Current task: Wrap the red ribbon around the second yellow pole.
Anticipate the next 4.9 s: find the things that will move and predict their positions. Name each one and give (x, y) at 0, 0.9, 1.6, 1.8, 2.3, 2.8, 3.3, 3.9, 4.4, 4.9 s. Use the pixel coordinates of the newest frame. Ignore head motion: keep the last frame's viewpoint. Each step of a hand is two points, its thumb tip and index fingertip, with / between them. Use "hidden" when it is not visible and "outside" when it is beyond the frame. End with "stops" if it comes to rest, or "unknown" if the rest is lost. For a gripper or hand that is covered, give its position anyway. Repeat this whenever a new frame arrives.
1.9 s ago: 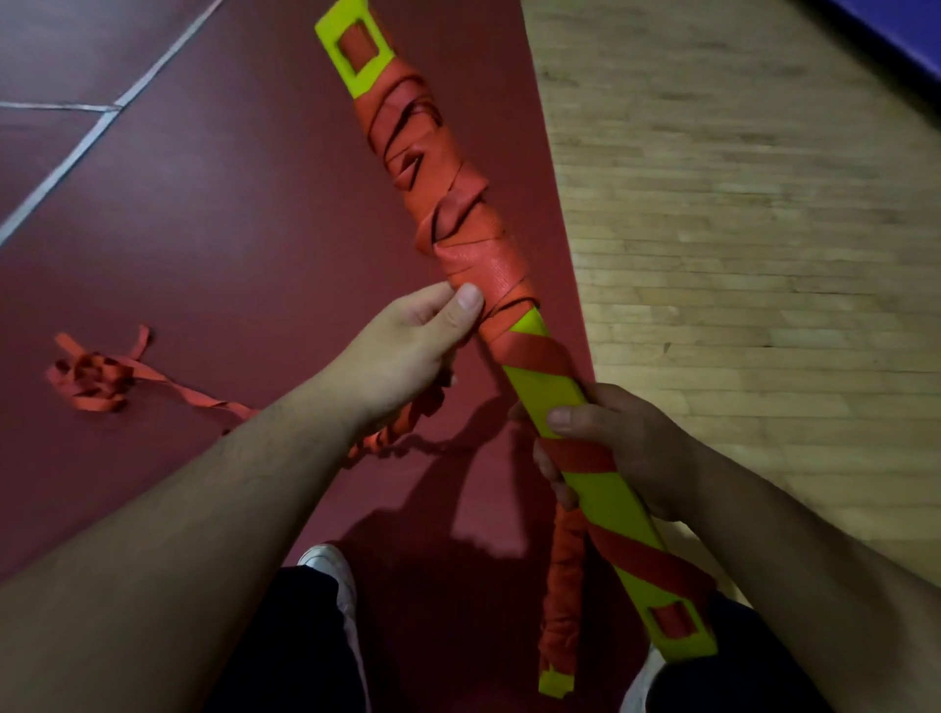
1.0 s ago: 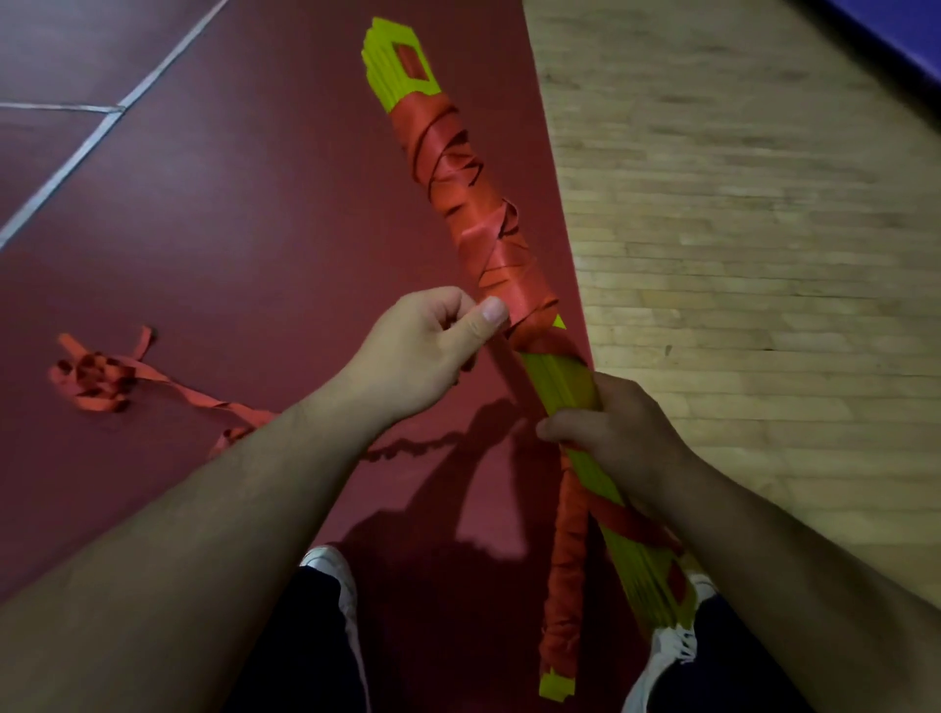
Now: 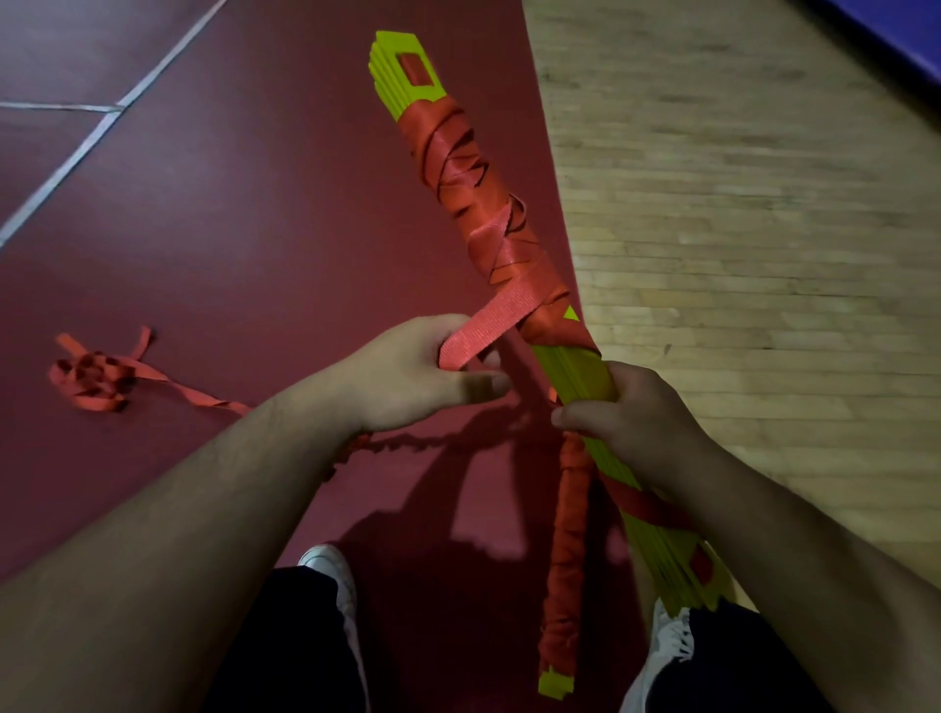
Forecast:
yellow slat pole wrapped in red: (548, 320) (559, 306) (554, 310) (550, 315) (530, 321) (514, 316) (513, 301) (508, 292) (506, 314) (499, 306)
long red ribbon: (473, 338) (479, 306) (478, 308) (481, 308) (384, 433) (401, 437) (390, 435) (387, 448) (389, 449) (372, 447)
left hand: (508, 377)/(488, 370) (489, 322)/(466, 328) (481, 302)/(464, 341) (478, 310)/(461, 342) (485, 293)/(484, 330) (501, 296)/(486, 324) (521, 319)/(511, 345) (498, 292)/(467, 311) (502, 308)/(491, 331) (502, 330)/(498, 346)
right hand: (549, 412)/(566, 407) (552, 410)/(568, 408) (546, 414)/(558, 414) (547, 417)/(560, 417) (537, 414)/(541, 418) (503, 441)/(515, 417) (528, 441)/(525, 446) (511, 410)/(526, 376) (525, 433)/(535, 397) (511, 449)/(520, 405)

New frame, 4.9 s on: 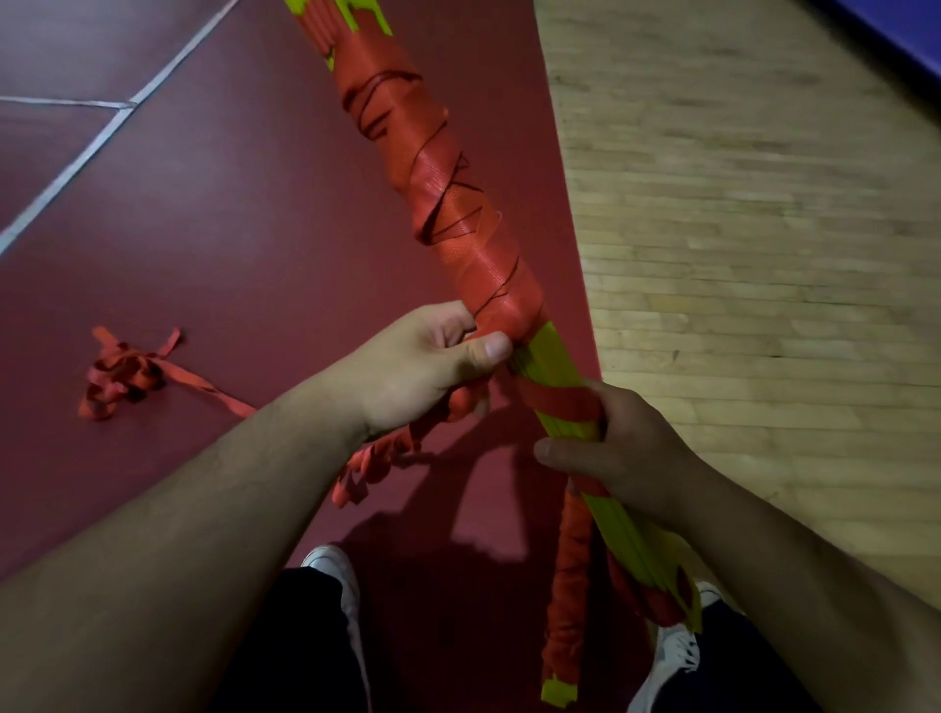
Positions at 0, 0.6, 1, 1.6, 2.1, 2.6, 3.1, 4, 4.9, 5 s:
yellow slat pole wrapped in red: (515, 312) (532, 333) (529, 323) (516, 296) (530, 286) (495, 277) (516, 300) (521, 281) stops
long red ribbon: (385, 453) (390, 454) (372, 456) (409, 465) (378, 456) (418, 462) (402, 464) (412, 468) (413, 453) (412, 457)
left hand: (519, 337)/(513, 352) (502, 321)/(491, 361) (505, 346)/(497, 379) (532, 288)/(500, 337) (516, 298)/(492, 344) (552, 308)/(513, 297) (537, 317)/(553, 317) (524, 290)/(534, 324) (506, 295)/(483, 349) (515, 296)/(490, 342)
right hand: (524, 456)/(533, 412) (538, 443)/(544, 419) (545, 449)/(551, 430) (538, 428)/(523, 409) (550, 427)/(539, 424) (516, 453)/(530, 393) (550, 482)/(542, 460) (540, 472)/(536, 452) (563, 421)/(578, 411) (563, 424)/(579, 413)

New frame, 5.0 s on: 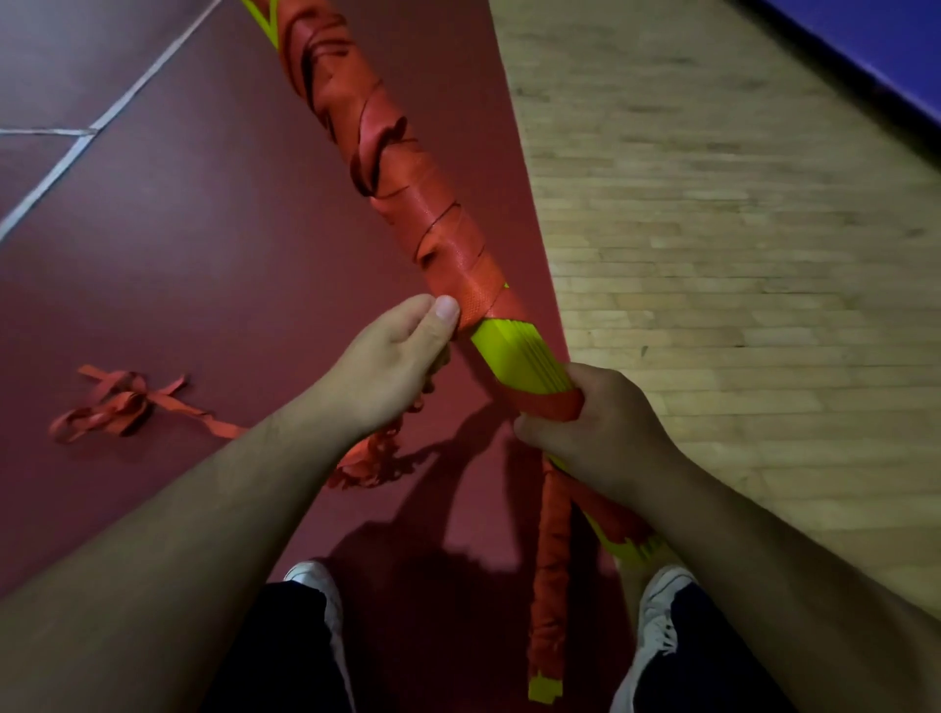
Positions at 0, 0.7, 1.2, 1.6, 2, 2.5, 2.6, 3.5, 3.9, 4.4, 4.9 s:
yellow slat pole wrapped in red: (470, 287) hidden hidden (610, 10) (555, 271) (503, 262) (494, 270) (462, 281) (491, 281) (502, 272) (521, 269)
long red ribbon: (368, 459) hidden hidden (434, 456) (511, 483) (465, 492) (441, 477) (406, 464) (433, 459) (475, 461) (461, 460)

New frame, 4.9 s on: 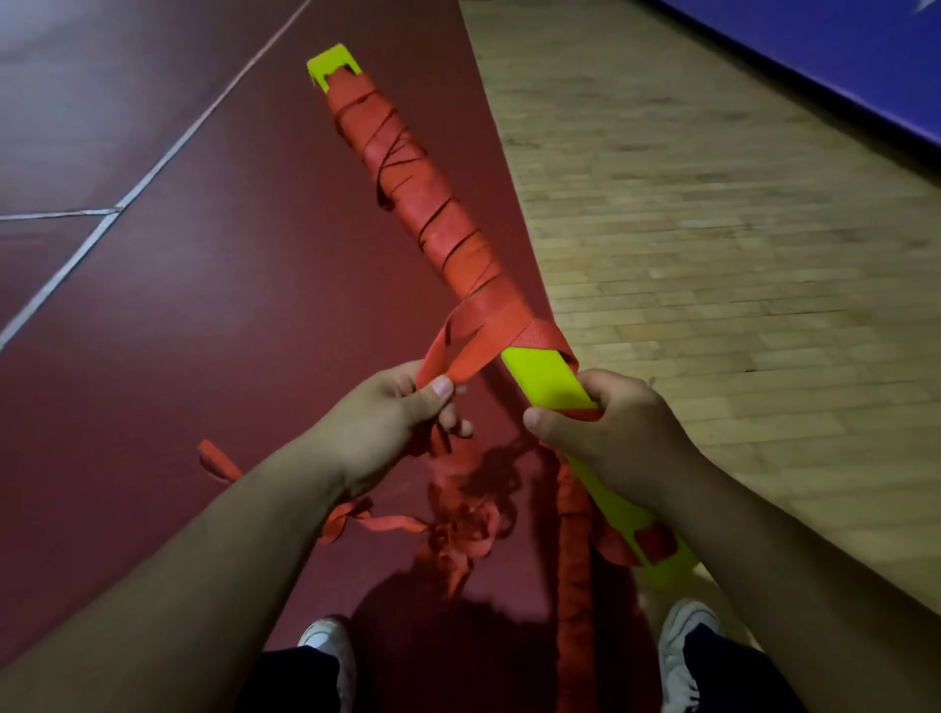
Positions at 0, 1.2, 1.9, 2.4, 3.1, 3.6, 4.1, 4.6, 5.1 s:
yellow slat pole wrapped in red: (506, 323) (506, 328) (470, 342) (433, 338) (483, 366) (456, 343) (495, 328) (514, 336) (496, 369)
long red ribbon: (459, 517) (403, 508) (432, 506) (436, 509) (425, 520) (462, 514) (432, 504) (447, 511) (423, 506)
left hand: (454, 376)/(459, 400) (460, 359)/(444, 362) (419, 315)/(429, 377) (444, 302)/(437, 340) (444, 333)/(466, 395) (466, 330)/(450, 366) (486, 357)/(472, 402) (486, 364)/(472, 393) (457, 394)/(448, 404)
right hand: (526, 412)/(556, 422) (542, 353)/(532, 429) (515, 363)/(496, 450) (493, 370)/(459, 418) (502, 479)/(514, 477) (507, 462)/(522, 406) (545, 440)/(555, 413) (541, 445)/(547, 433) (539, 457)/(550, 446)

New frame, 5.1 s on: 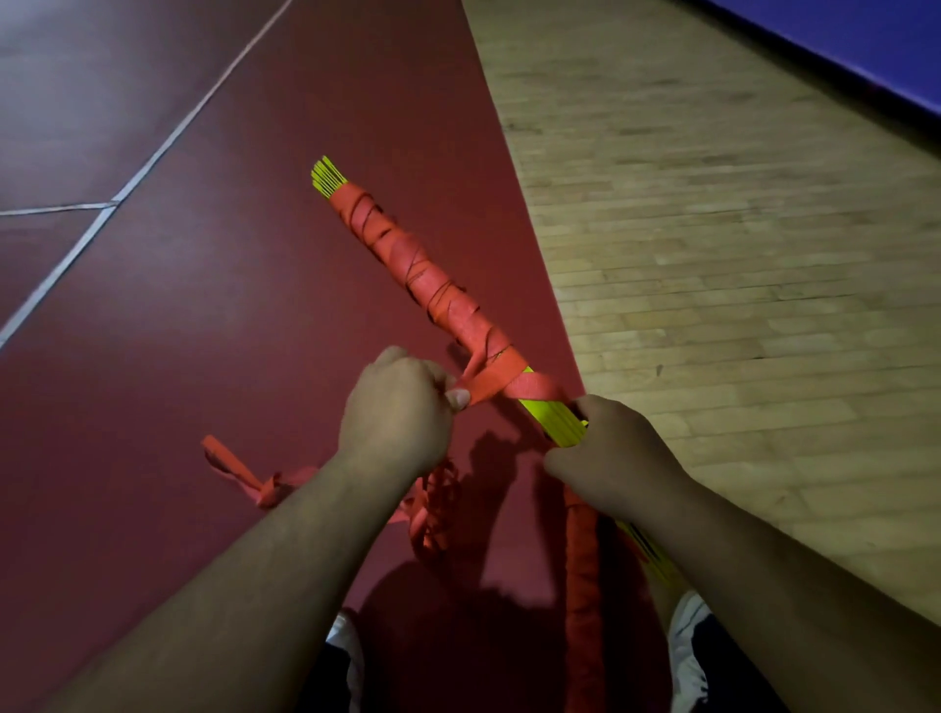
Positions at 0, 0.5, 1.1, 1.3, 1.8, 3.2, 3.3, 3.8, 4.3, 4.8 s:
yellow slat pole wrapped in red: (503, 360) (517, 354) (519, 339) (524, 336) (521, 338) (495, 353) (506, 344) (480, 358) (483, 335) (443, 308)
long red ribbon: (429, 503) (471, 509) (455, 533) (422, 529) (467, 503) (465, 503) (469, 495) (447, 512) (450, 501) (460, 518)
left hand: (462, 387)/(453, 397) (471, 376)/(466, 395) (492, 359)/(472, 360) (495, 376)/(475, 389) (470, 337)/(479, 376) (449, 392)/(478, 383) (461, 356)/(473, 383) (483, 335)/(473, 376) (468, 336)/(465, 383) (471, 312)/(468, 358)
right hand: (548, 451)/(559, 439) (546, 442)/(560, 436) (552, 432)/(561, 424) (556, 429)/(567, 420) (554, 434)/(563, 423) (547, 446)/(558, 423) (548, 440)/(558, 423) (522, 468)/(502, 461) (539, 454)/(545, 427) (527, 454)/(510, 427)

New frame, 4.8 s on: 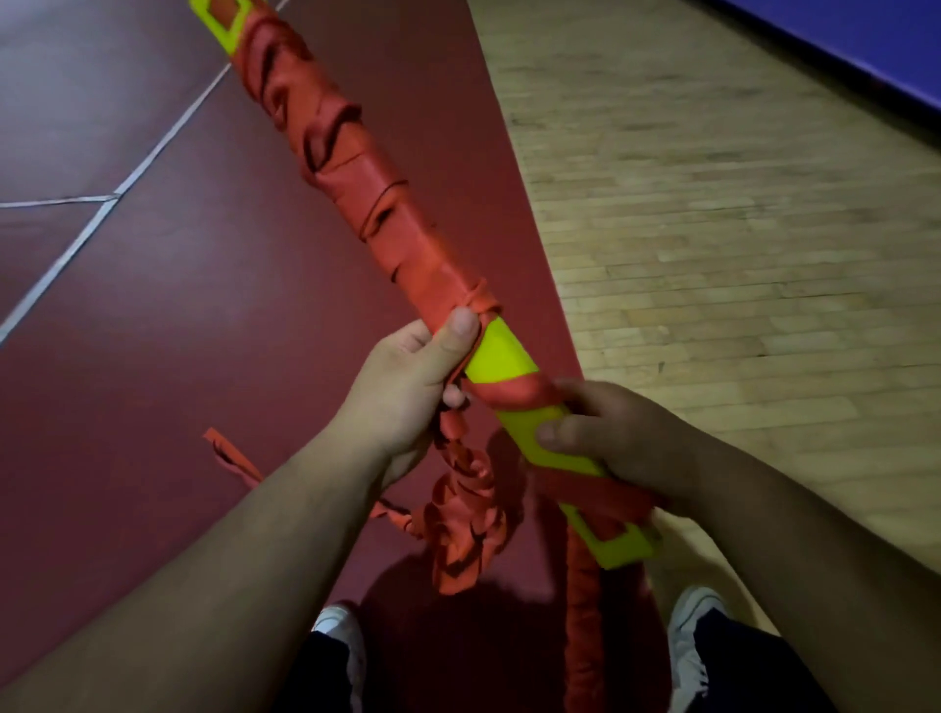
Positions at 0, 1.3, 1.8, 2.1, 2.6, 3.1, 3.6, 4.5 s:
yellow slat pole wrapped in red: (448, 301) (484, 316) (478, 330) (480, 323) (498, 312) (515, 302) (546, 285) (503, 305)
long red ribbon: (465, 512) (438, 483) (440, 483) (463, 482) (498, 469) (444, 490) (455, 465) (440, 463)
left hand: (477, 305)/(473, 352) (486, 351)/(474, 360) (481, 339)/(470, 373) (476, 364)/(464, 382) (469, 400)/(488, 389) (500, 336)/(495, 374) (457, 343)/(460, 386) (465, 354)/(485, 379)
right hand: (532, 448)/(515, 422) (534, 472)/(527, 443) (492, 471)/(521, 406) (546, 438)/(541, 366) (549, 432)/(548, 367) (556, 420)/(560, 371) (567, 410)/(577, 359) (539, 439)/(543, 388)

